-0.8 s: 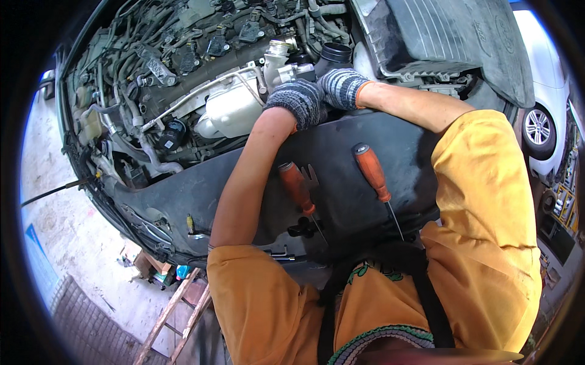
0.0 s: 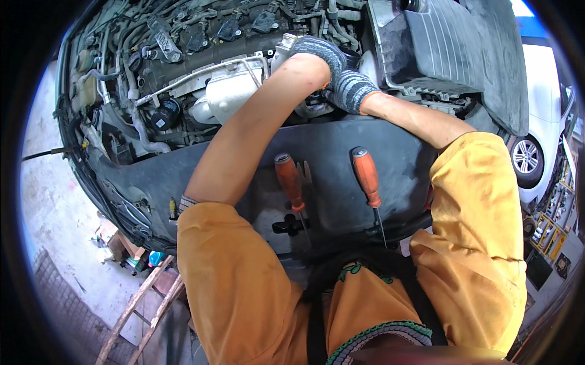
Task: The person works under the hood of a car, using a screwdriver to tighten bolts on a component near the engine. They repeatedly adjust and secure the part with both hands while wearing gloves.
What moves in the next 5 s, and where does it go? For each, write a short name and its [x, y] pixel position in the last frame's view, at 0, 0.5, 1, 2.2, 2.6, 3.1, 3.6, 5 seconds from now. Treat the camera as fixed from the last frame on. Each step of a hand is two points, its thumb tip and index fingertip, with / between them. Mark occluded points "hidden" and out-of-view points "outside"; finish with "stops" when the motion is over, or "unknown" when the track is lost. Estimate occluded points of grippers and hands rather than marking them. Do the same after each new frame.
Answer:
left hand: [313, 75]/[319, 71] [335, 77]/[329, 73] [334, 88]/[325, 85] [330, 68]/[328, 68] [328, 74]/[327, 72] [334, 117]/[330, 106] [336, 123]/[324, 113] [308, 66]/[306, 65]
right hand: [326, 91]/[327, 84] [321, 89]/[322, 78] [322, 95]/[324, 86] [321, 89]/[318, 78] [322, 89]/[321, 83] [333, 101]/[332, 99] [330, 103]/[331, 102] [323, 94]/[326, 87]

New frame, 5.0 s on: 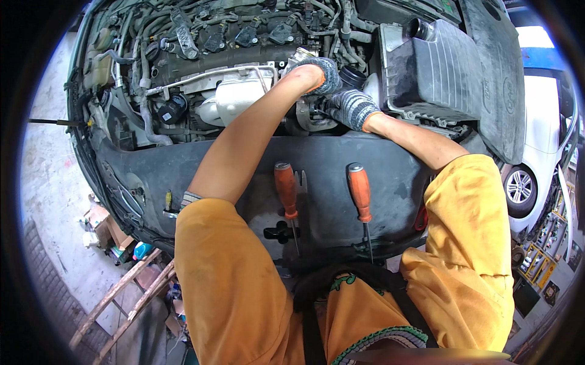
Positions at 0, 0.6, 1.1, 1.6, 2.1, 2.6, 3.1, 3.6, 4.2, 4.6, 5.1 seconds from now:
left hand: [316, 81]/[314, 80] [332, 69]/[329, 65] [330, 75]/[329, 68] [327, 72]/[325, 68] [332, 90]/[326, 86] [327, 136]/[324, 127] [331, 132]/[325, 117] [328, 95]/[326, 86] [320, 102]/[326, 90] [317, 99]/[324, 90] [332, 91]/[334, 87]
right hand: [327, 110]/[330, 103] [326, 109]/[331, 101] [320, 109]/[319, 99] [324, 108]/[323, 102] [330, 111]/[333, 105] [332, 112]/[331, 109] [331, 112]/[332, 110] [328, 111]/[336, 107] stops

